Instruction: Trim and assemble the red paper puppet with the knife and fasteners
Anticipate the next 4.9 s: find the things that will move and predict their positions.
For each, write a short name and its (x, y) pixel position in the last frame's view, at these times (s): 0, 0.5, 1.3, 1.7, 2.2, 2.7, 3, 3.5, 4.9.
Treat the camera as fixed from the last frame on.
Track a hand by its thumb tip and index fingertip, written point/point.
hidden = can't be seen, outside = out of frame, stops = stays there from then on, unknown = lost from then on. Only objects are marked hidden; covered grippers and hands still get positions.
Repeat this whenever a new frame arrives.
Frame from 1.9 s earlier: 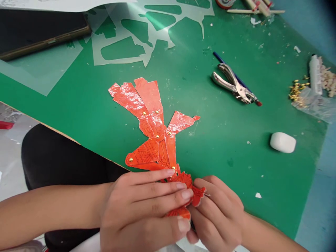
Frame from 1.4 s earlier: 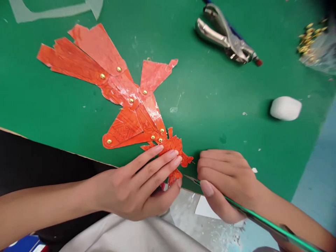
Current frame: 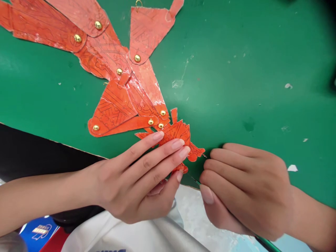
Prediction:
slim green craft knife: (265, 243) (248, 244) (253, 243) (254, 245) (251, 243) (255, 243) (254, 239) (260, 233) (258, 227)
left hand: (170, 179)/(177, 173) (170, 182)/(176, 172) (171, 184)/(177, 173) (168, 185)/(177, 174) (171, 183)/(176, 174) (170, 182)/(177, 174) (171, 184)/(178, 172) (161, 196)/(176, 177) (173, 194)/(172, 184)
right hand: (202, 185)/(215, 198) (194, 183)/(209, 197) (197, 185)/(211, 199) (196, 182)/(211, 199) (196, 186)/(210, 199) (196, 180)/(212, 200) (196, 178)/(212, 201) (199, 179)/(216, 203) (196, 176)/(215, 203)

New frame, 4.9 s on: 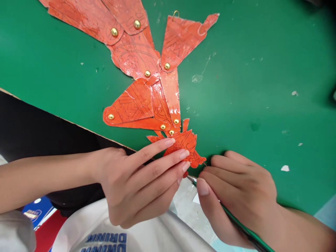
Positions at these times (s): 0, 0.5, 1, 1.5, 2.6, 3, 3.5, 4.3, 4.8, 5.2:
slim green craft knife: (243, 228) (241, 229) (258, 232) (246, 233) (233, 151) stops
left hand: (174, 192)/(173, 182) (175, 195)/(173, 182) (170, 191)/(175, 179) (170, 197)/(172, 181) (166, 201)/(163, 202) unknown
right hand: (196, 178)/(209, 204) (195, 177)/(208, 204) (212, 181)/(232, 216) (200, 180)/(213, 205) (271, 130)/(264, 110) (274, 133)/(262, 120) (288, 133)/(283, 126) (291, 131)/(277, 121) (299, 135)/(277, 122) (300, 134)/(277, 122)

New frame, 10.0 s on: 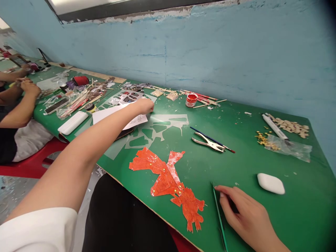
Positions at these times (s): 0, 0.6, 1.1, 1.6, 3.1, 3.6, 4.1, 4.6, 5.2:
tiny gold ring fastener: hidden hidden (205, 202) (204, 198) (206, 198) (203, 195) (201, 194) (202, 195) (203, 196)
left hand: (154, 113)/(154, 108) (176, 136)/(175, 136) (208, 207)/(202, 201) (202, 198)/(203, 200) (205, 201)/(210, 203) (202, 198)/(206, 199) (199, 196)/(203, 198) (197, 195)/(202, 197) (198, 198)/(202, 199)
right hand: (223, 194)/(217, 189) (226, 193)/(219, 189) (210, 206)/(203, 202) (205, 200)/(206, 199) (213, 208)/(206, 204) (207, 204)/(202, 200) (205, 200)/(200, 198) (205, 196)/(204, 199) (204, 197)/(203, 197)

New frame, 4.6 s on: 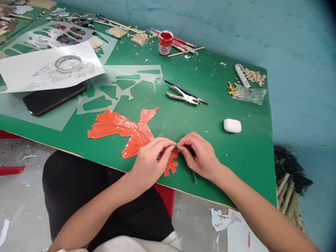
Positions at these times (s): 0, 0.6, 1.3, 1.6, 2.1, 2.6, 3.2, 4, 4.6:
tiny gold ring fastener: (177, 146) (177, 146) (179, 147) (176, 151) (179, 153) (181, 153) (183, 153) (177, 160) (172, 162)
left hand: (171, 146)/(176, 147) (172, 149)/(177, 148) (173, 149)/(178, 149) (171, 151)/(174, 151) (173, 155)/(177, 156) (176, 154)/(178, 156) (173, 178)/(172, 156) (159, 166)/(167, 159) (162, 164)/(166, 163)
right hand: (180, 146)/(178, 148) (178, 146)/(177, 147) (180, 149)/(181, 151) (179, 151)/(180, 152) (179, 156)/(181, 158) (181, 156)/(183, 157) (183, 152)/(184, 153) (178, 163)/(181, 162) (170, 166)/(175, 165)

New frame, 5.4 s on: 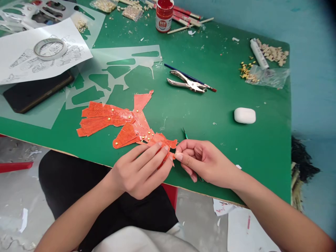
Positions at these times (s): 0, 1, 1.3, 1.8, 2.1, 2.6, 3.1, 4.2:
left hand: (166, 163)/(169, 160) (164, 169)/(172, 158) (166, 166)/(171, 158) (164, 172)/(171, 161) stops

